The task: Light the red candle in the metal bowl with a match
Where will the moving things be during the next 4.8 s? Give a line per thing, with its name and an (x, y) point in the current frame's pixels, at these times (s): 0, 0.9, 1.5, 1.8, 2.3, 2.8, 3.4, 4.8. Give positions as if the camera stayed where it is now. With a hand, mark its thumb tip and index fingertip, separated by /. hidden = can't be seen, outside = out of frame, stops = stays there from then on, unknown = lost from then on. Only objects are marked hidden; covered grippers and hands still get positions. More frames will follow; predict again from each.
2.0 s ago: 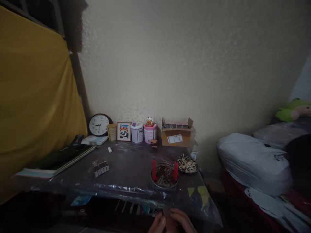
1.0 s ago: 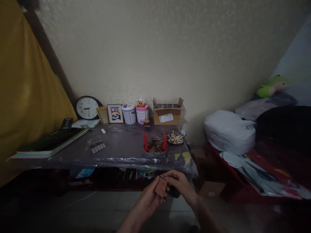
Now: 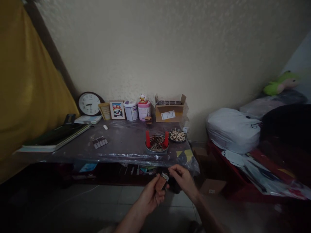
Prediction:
small brown matchbox: (162, 182) (164, 190) (164, 193) (164, 187) (160, 179) (159, 179) (161, 183) (162, 181)
left hand: (160, 173)/(166, 179) (165, 177)/(171, 189) (166, 183)/(171, 191) (164, 176)/(168, 180) (157, 169)/(161, 166) (157, 169)/(161, 168) (161, 172)/(164, 173) (162, 169)/(164, 174)
right hand: (169, 169)/(169, 173) (169, 184)/(167, 189) (170, 188)/(169, 190) (173, 182)/(171, 184) (172, 171)/(169, 173) (171, 172)/(168, 172) (167, 179)/(161, 181) (167, 171)/(166, 171)

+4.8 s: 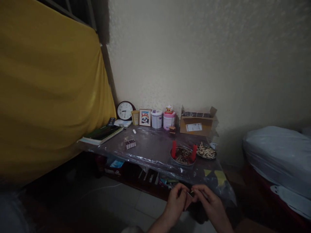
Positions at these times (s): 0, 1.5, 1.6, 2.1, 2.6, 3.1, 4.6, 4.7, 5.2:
small brown matchbox: (188, 199) (187, 188) (188, 188) (190, 188) (186, 184) (185, 181) (185, 183) (184, 182) (181, 179)
wooden match: (191, 192) hidden hidden hidden hidden (192, 182) (196, 183) (200, 178) (214, 174)
left hand: (189, 186)/(190, 193) (184, 184)/(185, 180) (185, 185)/(186, 181) (188, 188)/(187, 181) (183, 182)/(184, 180) (182, 180)/(183, 179) (182, 181)/(183, 181) (182, 181)/(183, 181) (178, 178)/(180, 179)
right hand: (194, 189)/(192, 190) (204, 185)/(200, 180) (203, 185)/(199, 181) (200, 187)/(198, 183) (198, 187)/(194, 184) (198, 186)/(194, 183) (200, 186)/(194, 184) (205, 182)/(201, 181) (221, 179)/(218, 179)

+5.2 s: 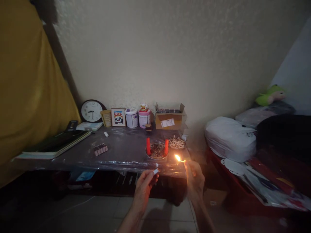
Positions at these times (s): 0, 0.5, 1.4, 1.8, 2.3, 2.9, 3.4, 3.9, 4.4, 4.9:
wooden match: (182, 161) (180, 160) (174, 147) (171, 141) (170, 140) (170, 139) (170, 140) (186, 136) (187, 148) (183, 149)

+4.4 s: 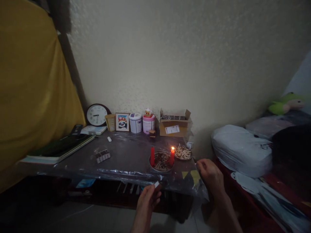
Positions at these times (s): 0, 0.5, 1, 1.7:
wooden match: (195, 161) (190, 161) (187, 156) hidden
right hand: (200, 160)/(200, 162) (193, 161)/(193, 162) (188, 156)/(189, 157) (181, 175)/(180, 173)

